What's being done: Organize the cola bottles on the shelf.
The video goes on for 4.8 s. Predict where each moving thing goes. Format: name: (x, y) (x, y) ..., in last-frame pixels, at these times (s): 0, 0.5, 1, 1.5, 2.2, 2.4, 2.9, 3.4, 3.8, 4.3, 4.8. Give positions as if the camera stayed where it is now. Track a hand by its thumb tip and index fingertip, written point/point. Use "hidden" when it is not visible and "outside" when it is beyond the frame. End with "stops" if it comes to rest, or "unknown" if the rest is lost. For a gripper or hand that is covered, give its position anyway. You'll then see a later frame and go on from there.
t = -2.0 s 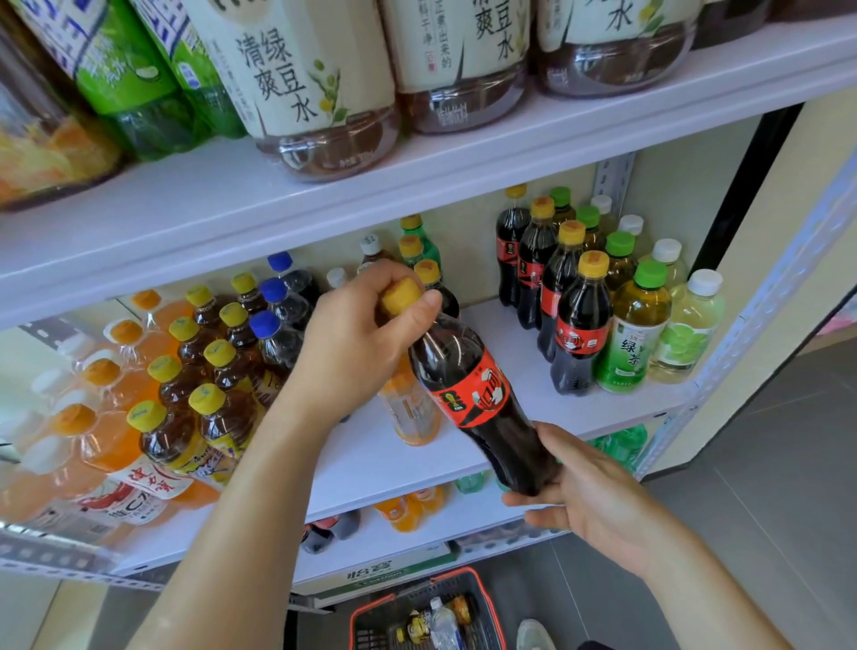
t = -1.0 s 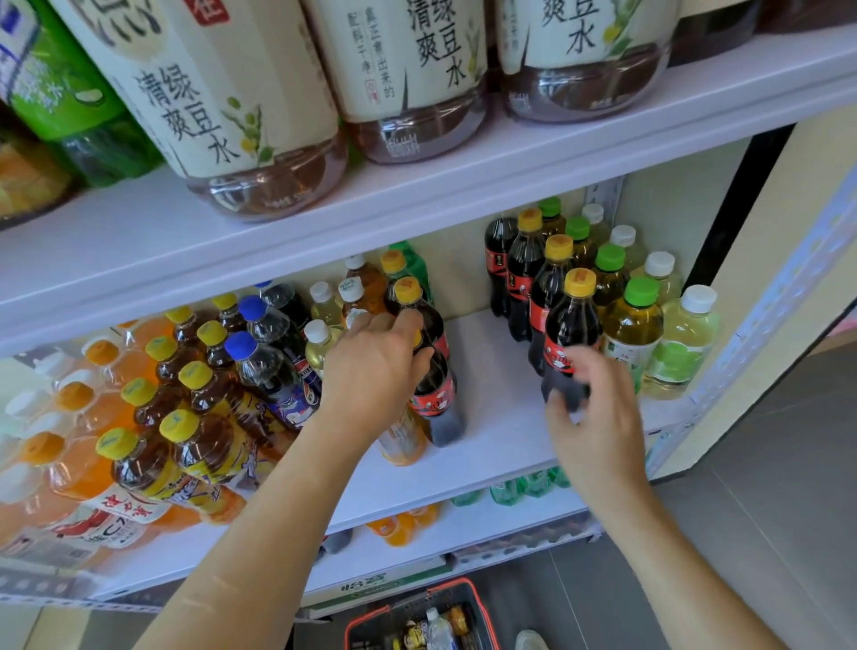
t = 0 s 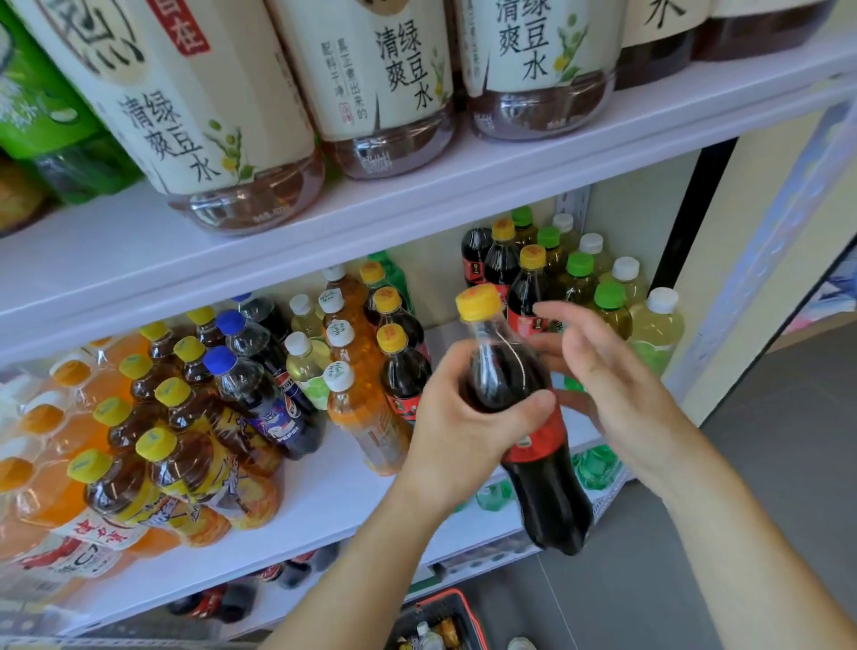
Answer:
cola bottle with yellow cap: (525, 422) (487, 389) (488, 389) (487, 389) (504, 387) (498, 371) (457, 300) (438, 287) (437, 286) (431, 273) (431, 273)
cola bottle with yellow cap: (528, 298) (528, 298) (528, 298) (528, 298) (528, 298) (528, 298) (528, 298) (528, 307) (524, 324) (550, 354) (510, 429)
left hand: (551, 402)/(518, 360) (455, 291)/(457, 295) (421, 283)/(410, 311) (429, 300)/(431, 293) (475, 324)/(445, 311) (466, 307)/(441, 300) (449, 262)/(425, 257) (436, 246)/(423, 237) (433, 246)/(420, 231) (586, 392)/(559, 300) (544, 409)/(515, 367)
right hand: (567, 333)/(525, 313) (540, 458)/(516, 418) (511, 470)/(547, 400) (536, 467)/(530, 423) (517, 470)/(557, 422) (519, 439)/(547, 399) (540, 349)/(554, 300) (524, 296)/(544, 239) (511, 289)/(526, 279) (562, 280)/(564, 283) (580, 448)/(500, 469)

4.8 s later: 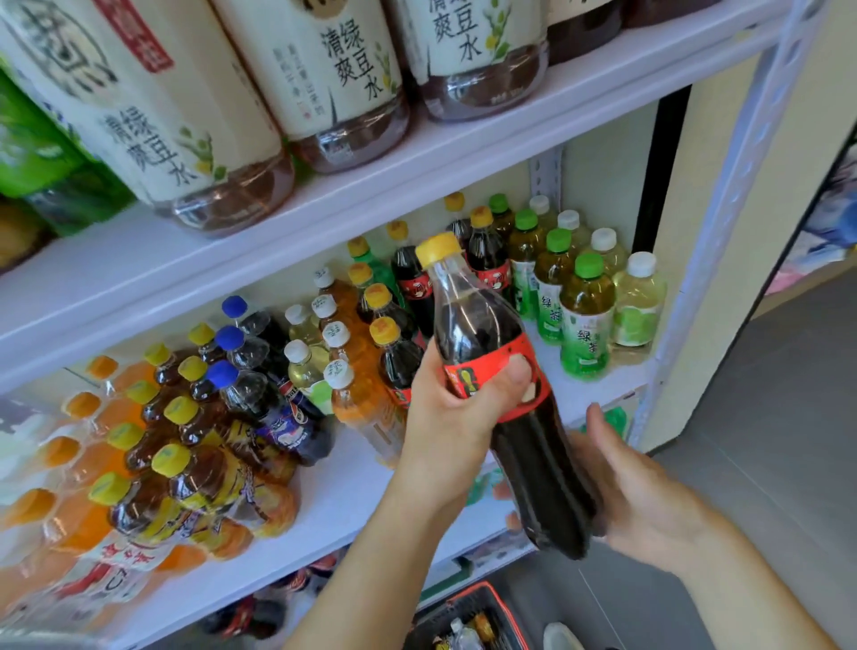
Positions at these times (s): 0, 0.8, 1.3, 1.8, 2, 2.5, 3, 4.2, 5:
cola bottle with yellow cap: (502, 395) (487, 380) (481, 378) (466, 390) (473, 389) (496, 377) (453, 314) (441, 309) (415, 283)
cola bottle with yellow cap: (489, 264) (489, 264) (489, 264) (489, 264) (489, 264) (489, 264) (489, 264) (496, 306) (412, 497)
left hand: (527, 368)/(500, 338) (509, 346)/(463, 324) (469, 320)/(444, 297) (440, 350)/(424, 304) (434, 324)/(440, 286) (457, 307)/(441, 314) (444, 272)/(419, 266) (432, 286)/(429, 259) (439, 575)/(433, 537)
right hand: (570, 405)/(500, 439) (517, 472)/(536, 419) (528, 458)/(517, 414) (516, 467)/(503, 417) (520, 472)/(497, 433) (515, 451)/(538, 395) (522, 355)/(527, 308) (480, 267)/(494, 261) (399, 482)/(430, 419)

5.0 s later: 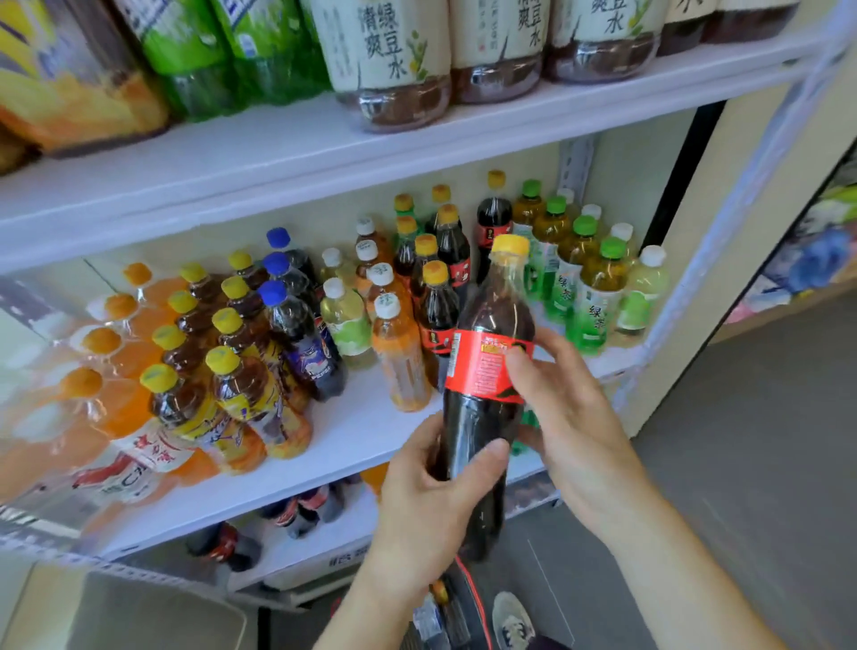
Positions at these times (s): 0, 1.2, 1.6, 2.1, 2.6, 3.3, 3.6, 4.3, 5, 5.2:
cola bottle with yellow cap: (486, 386) (542, 362) (571, 339) (544, 307) (554, 289) (564, 301) (580, 248) (506, 269) (520, 250) (520, 250)
cola bottle with yellow cap: (493, 221) (493, 221) (493, 221) (493, 221) (493, 221) (493, 221) (493, 221) (493, 221) (510, 240) (524, 260)
left hand: (509, 442)/(496, 422) (542, 306)/(502, 294) (511, 259)/(517, 263) (473, 232)/(464, 228) (513, 207)/(479, 225) (543, 228)/(518, 232) (527, 214)/(504, 217) (475, 247)/(458, 231) (502, 209)/(502, 199) (534, 232)/(522, 215)
right hand: (507, 350)/(507, 326) (557, 401)/(535, 365) (588, 355)/(532, 402) (594, 345)/(548, 374) (587, 362)/(556, 346) (580, 363)/(543, 403) (560, 360)/(552, 348) (601, 283)/(602, 246) (618, 324)/(608, 299) (598, 343)/(600, 307)

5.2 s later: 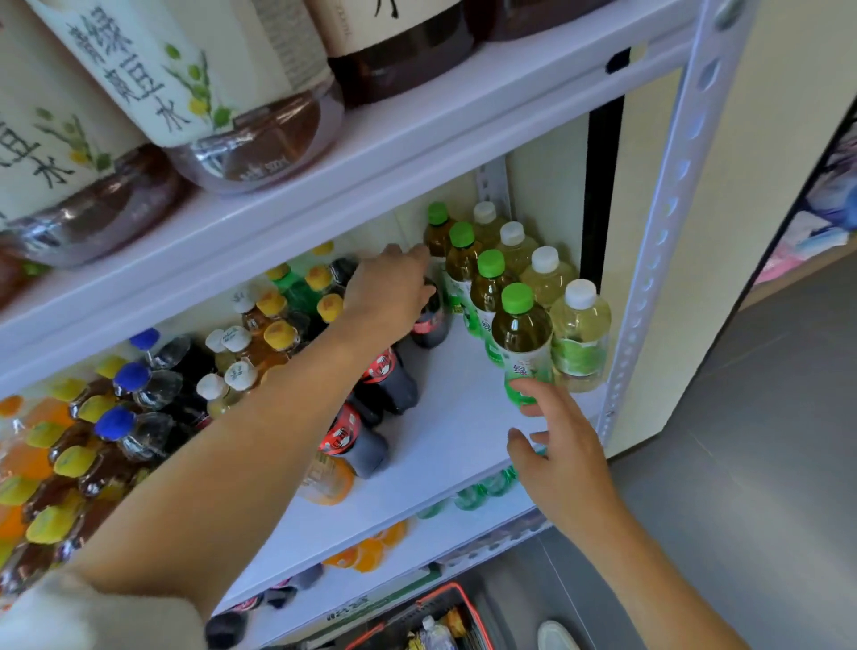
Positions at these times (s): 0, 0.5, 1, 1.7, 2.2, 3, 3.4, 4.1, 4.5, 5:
cola bottle with yellow cap: (426, 316) (395, 444) (377, 461) (381, 443) (367, 441) (383, 437) (400, 457) (398, 403) (386, 395) (370, 401)
left hand: (427, 283)/(413, 261) (284, 341)/(288, 355) (220, 373)/(226, 378) (201, 350)/(228, 371) (216, 355)/(230, 350) (255, 356)/(258, 391) (315, 376)/(313, 388) (295, 391)/(292, 352) (282, 394)/(294, 352) (302, 379)/(315, 353)
right hand: (509, 430)/(504, 385) (481, 523)/(469, 472) (487, 494)/(457, 570) (496, 484)/(448, 539) (435, 569)/(437, 486) (447, 566)/(476, 471) (417, 544)/(430, 451) (367, 434)/(364, 363) (363, 427)/(359, 355) (413, 401)/(411, 373)

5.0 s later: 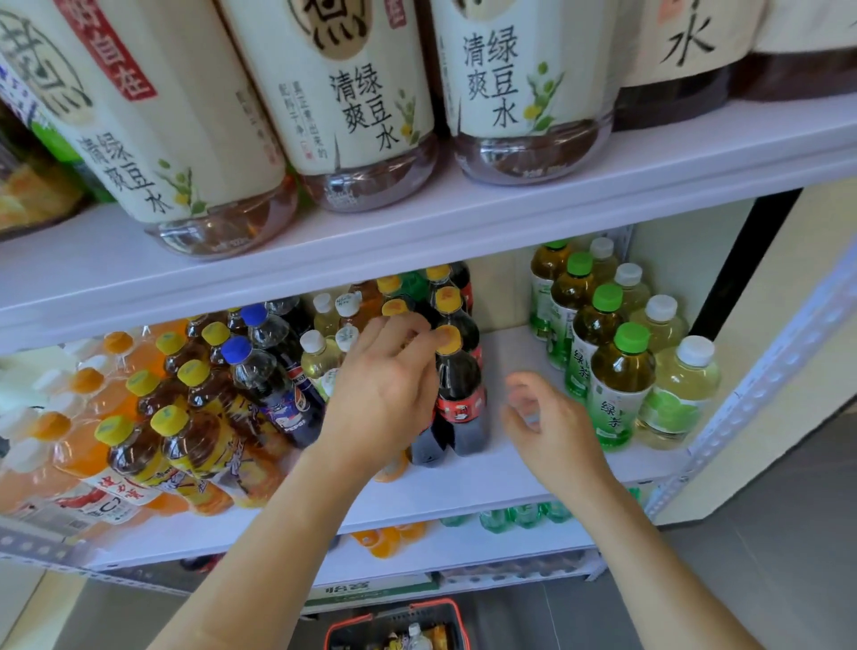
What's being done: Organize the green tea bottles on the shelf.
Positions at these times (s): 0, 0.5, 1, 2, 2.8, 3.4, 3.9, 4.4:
cola bottle with yellow cap: (461, 395) (459, 415) stops
green tea bottle with green cap: (617, 387) (626, 398) (519, 479) (422, 629) (615, 464) (525, 327) (509, 309) (510, 309)
green tea bottle with green cap: (592, 338) (592, 338) (592, 338) (592, 338) (592, 338) (592, 338) (585, 321) (582, 361)
left hand: (421, 357)/(438, 337) (638, 370)/(647, 322) (470, 340)/(469, 373) (273, 537)/(300, 516) (573, 361)/(557, 371) (533, 281)/(514, 269) (495, 255)/(495, 256) (497, 256)/(502, 250)
right hand: (502, 408)/(505, 380) (625, 484)/(623, 455) (596, 539)/(557, 484) outside (705, 494)/(636, 493) (607, 410)/(606, 364) (586, 342)/(599, 281) (598, 322)/(610, 310)

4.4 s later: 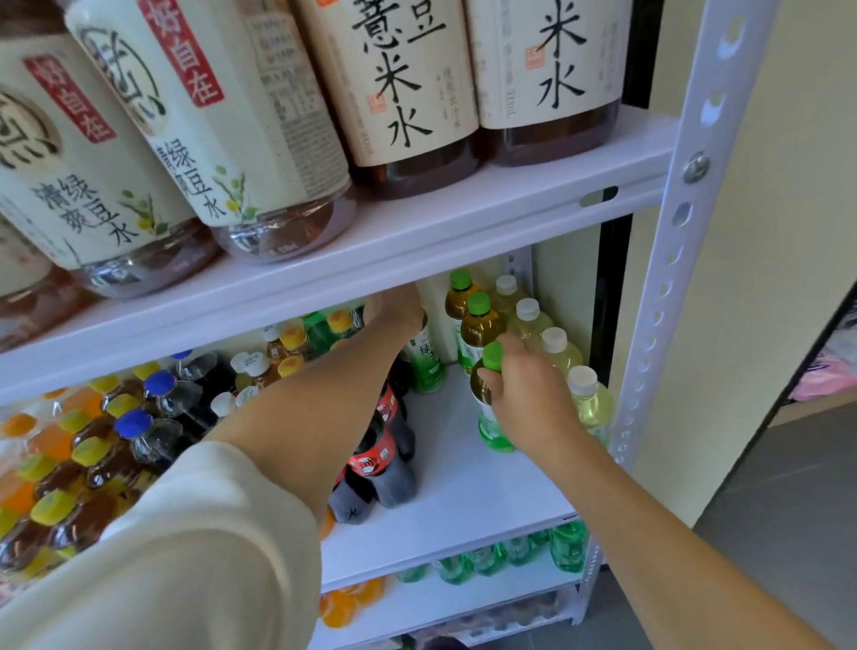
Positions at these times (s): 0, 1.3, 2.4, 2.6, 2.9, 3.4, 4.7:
green tea bottle with green cap: (420, 352) (401, 321) stops
green tea bottle with green cap: (491, 398) (437, 547) (347, 562) (366, 563) (395, 502) (444, 444) (416, 377)
left hand: (402, 302)/(407, 296) (297, 390)/(361, 399) (216, 439)/(257, 397) (236, 425)/(264, 404) (321, 360)/(315, 360) (393, 354)/(400, 325) (391, 333)/(398, 338)
right hand: (483, 361)/(496, 348) (481, 623)/(431, 558) outside/(368, 627) (476, 603)/outside (456, 603)/(455, 529) (505, 505)/(467, 493) (474, 363)/(486, 314)

